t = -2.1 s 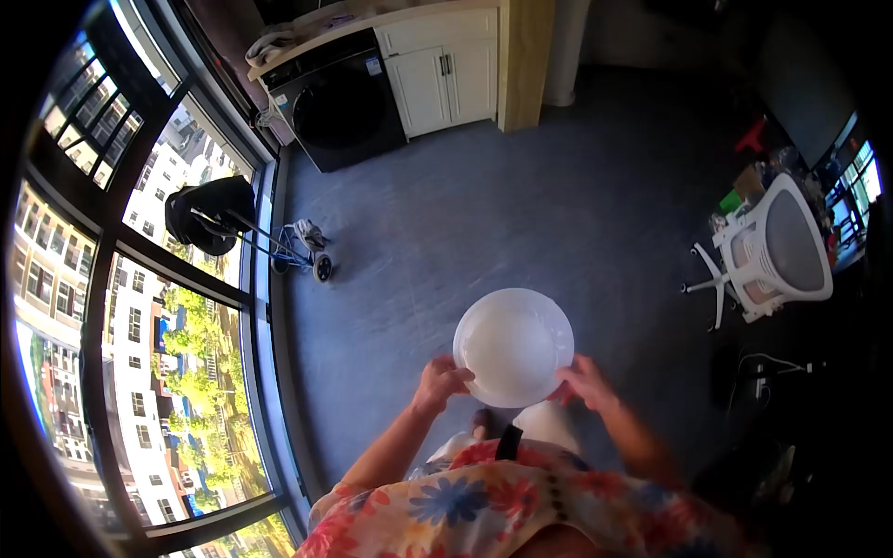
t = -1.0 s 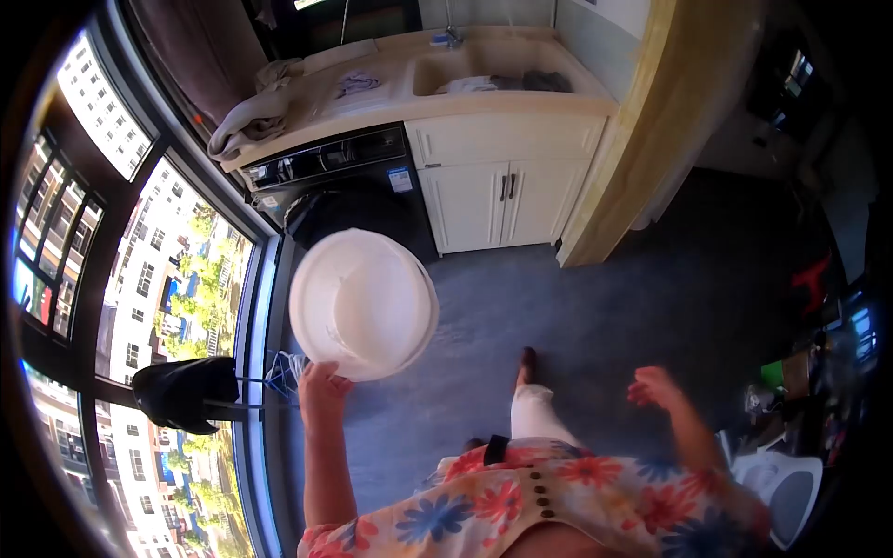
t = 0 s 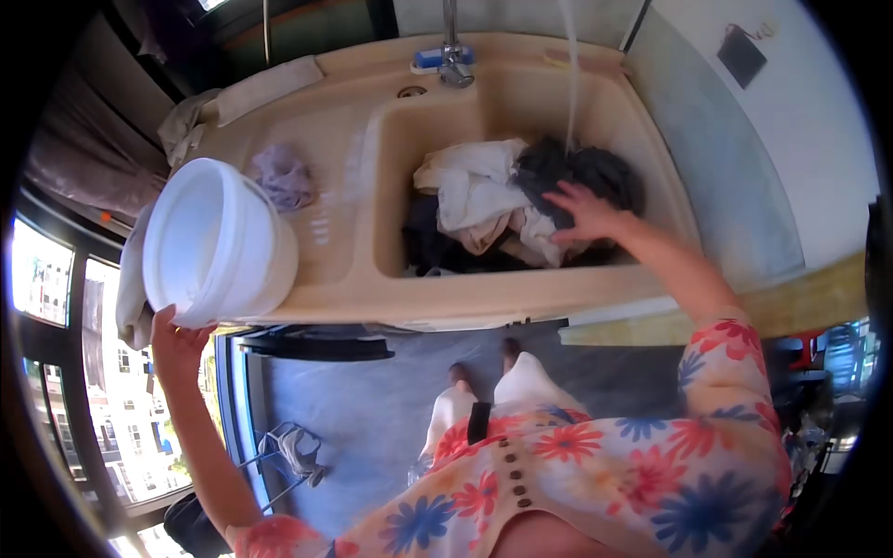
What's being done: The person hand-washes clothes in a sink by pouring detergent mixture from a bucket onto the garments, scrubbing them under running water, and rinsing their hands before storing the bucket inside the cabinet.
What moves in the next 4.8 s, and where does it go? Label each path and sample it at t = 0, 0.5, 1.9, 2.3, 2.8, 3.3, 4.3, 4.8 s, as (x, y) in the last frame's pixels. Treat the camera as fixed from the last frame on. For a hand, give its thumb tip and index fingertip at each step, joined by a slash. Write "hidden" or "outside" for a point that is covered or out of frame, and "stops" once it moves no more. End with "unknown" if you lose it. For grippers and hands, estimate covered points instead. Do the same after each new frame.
white plastic bucket: (219, 244) (233, 233) stops
pale pink garment: (500, 227) (500, 227) (532, 194) (512, 228) (502, 208) (498, 228) (493, 189) (521, 180)
dark gray garment: (586, 176) (577, 147) hidden (581, 169) (581, 169) (570, 158) (578, 148) (578, 148)
left hand: (167, 306)/(184, 301) (168, 269)/(184, 276) (344, 259)/(343, 255) stops
right hand: (557, 242)/(548, 195) (538, 179)/(528, 160) (547, 135)/(547, 130) (501, 211)/(505, 190) (493, 179)/(504, 179) (564, 199)/(559, 176) (549, 196)/(534, 167) (538, 141)/(539, 131)

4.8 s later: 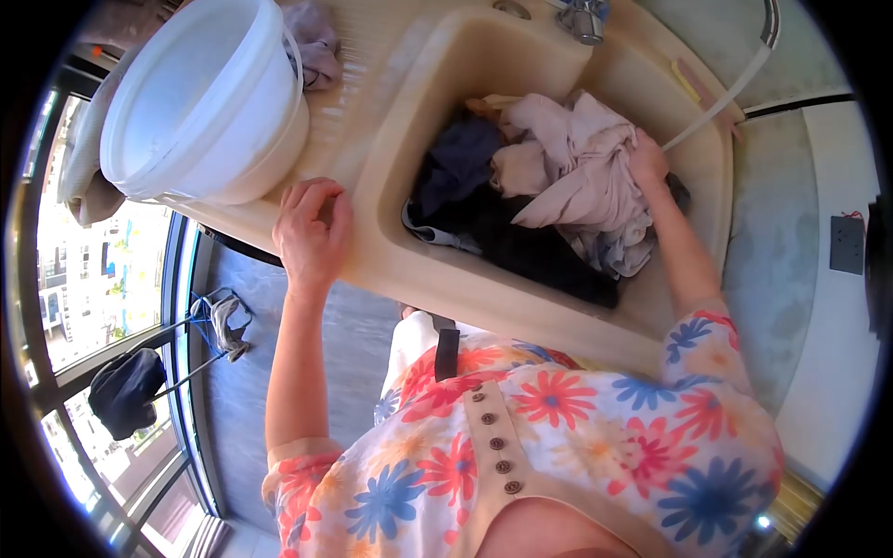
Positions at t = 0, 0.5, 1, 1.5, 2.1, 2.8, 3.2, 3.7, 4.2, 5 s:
pale pink garment: (579, 170) (556, 169) (576, 241) (576, 241) (576, 241) (576, 241) (576, 241) (576, 241) (576, 241) (686, 222)
black garment: (516, 244) (516, 244) (486, 190) (583, 161) (562, 194) (565, 201) (578, 185) (574, 184) (564, 191) (719, 116)
right hand: (619, 142)/(625, 132) (577, 149)/(580, 136) (504, 188)/(511, 167) (632, 182)/(633, 168) (500, 181)/(498, 160) (594, 181)/(603, 164) (606, 153)/(602, 144) (645, 122)/(642, 124) (576, 224)/(596, 183) (761, 129)/(773, 82)

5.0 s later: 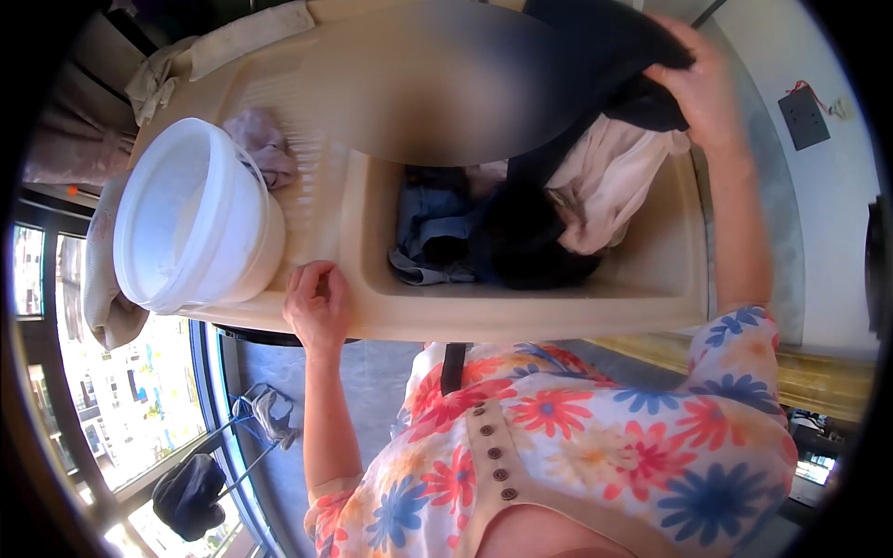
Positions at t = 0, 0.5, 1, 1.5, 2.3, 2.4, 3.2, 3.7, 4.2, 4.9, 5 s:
white plastic bucket: (198, 218) (198, 218) (198, 218) (198, 218) (198, 218) (198, 218) (256, 177) (250, 169) (217, 187) (216, 214) (216, 214)
pale pink garment: (608, 181) (470, 150) (626, 152) (593, 130) (518, 155) (525, 161) stops
black garment: (593, 77) (477, 224) stops
left hand: (330, 272)/(332, 267) (331, 268)/(329, 266) (329, 265)/(329, 262) (324, 265)/(325, 264) (307, 275)/(308, 276) (222, 313)/(233, 307) (150, 245)/(126, 204) (150, 225)/(130, 189) (136, 242)/(121, 219) (222, 297)/(235, 293) (240, 303)/(248, 298)
right hand: (642, 64)/(635, 14) (533, 217)/(518, 184) (655, 124)/(635, 99) (596, 82)/(585, 60) (553, 207)/(557, 197) (558, 186)/(554, 171) (230, 162)/(229, 149) (235, 257)/(240, 225) (302, 45)/(290, 77) (595, 154)/(587, 154) (614, 128)/(609, 131)

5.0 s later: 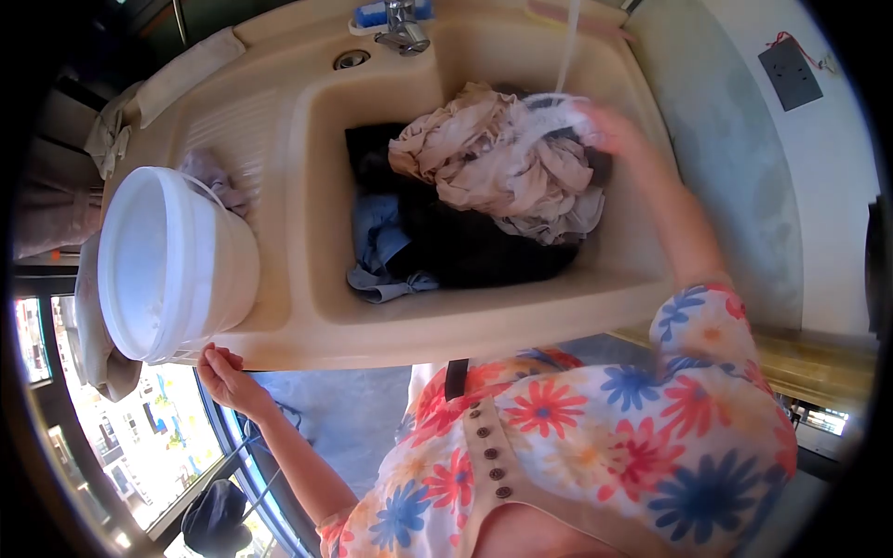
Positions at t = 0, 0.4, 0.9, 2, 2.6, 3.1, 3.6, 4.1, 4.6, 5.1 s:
black garment: (440, 230) (440, 230) (440, 230) (440, 230) (440, 230) (440, 230) (440, 230) (364, 165) (443, 212) (421, 194)
blue denim garment: (380, 247) (380, 247) (380, 247) (380, 247) (380, 247) (412, 241) (390, 240) stops
left hand: (210, 352)/(217, 344) (251, 329)/(251, 325) stops
right hand: (573, 104)/(568, 107) (514, 168)/(514, 175) (529, 239)/(533, 237) (437, 195)/(438, 190) (430, 165)/(430, 161) (457, 192)/(445, 189) (417, 238)/(415, 231) (384, 145)/(386, 132) (503, 205)/(489, 194) (494, 162)/(496, 162)

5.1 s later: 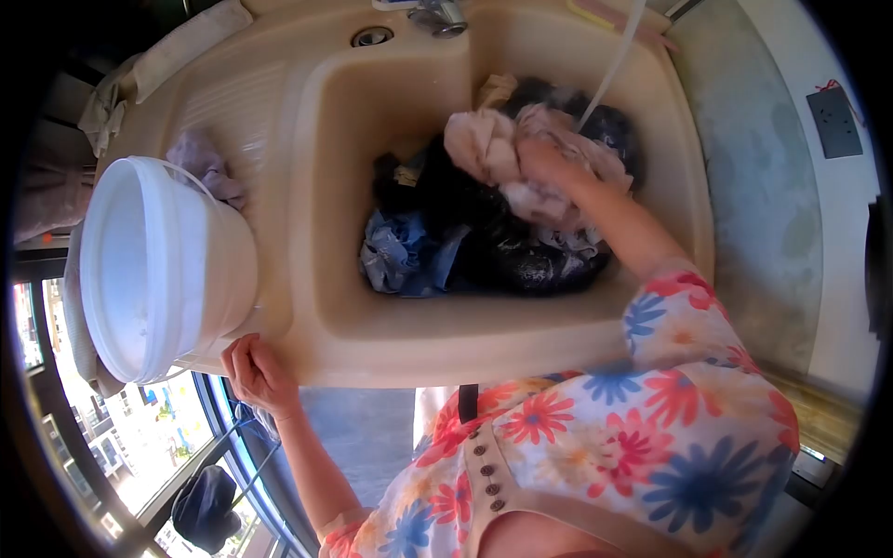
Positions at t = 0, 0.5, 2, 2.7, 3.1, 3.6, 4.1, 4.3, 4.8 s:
pale pink garment: (527, 165) (532, 186) (493, 177) (501, 177) stops
dark gray garment: (593, 123) (558, 114) (582, 128) (568, 121) (569, 124) (544, 134) (519, 107) (509, 109) (550, 118)
right hand: (525, 161)/(526, 161) (594, 113)/(591, 116) (487, 147)/(483, 146) (581, 168)/(585, 160) (605, 138)/(612, 139) (548, 195)/(547, 181) (501, 64)/(510, 67) (431, 120)/(426, 104) (551, 151)/(554, 148)

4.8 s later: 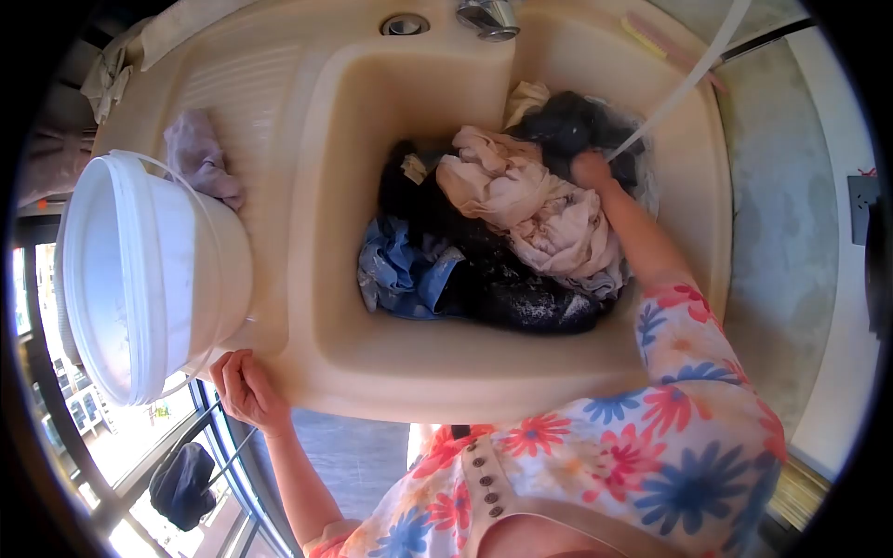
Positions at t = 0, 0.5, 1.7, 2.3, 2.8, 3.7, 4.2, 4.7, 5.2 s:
pale pink garment: (527, 202) (527, 202) (536, 157) (510, 144) (516, 177) stops
dark gray garment: (575, 135) (553, 161) hidden (638, 164) (617, 144) (592, 161) stops
navy blue garment: hidden hidden hidden hidden hidden hidden hidden (547, 190) (533, 159)
right hand: (571, 171)/(574, 167) (518, 152)/(532, 152) (609, 140)/(608, 103) (551, 131)/(558, 130) (586, 159)/(591, 157) (559, 88)/(574, 94) (537, 138)/(551, 128) (612, 164)/(606, 148) (563, 143)/(567, 127)

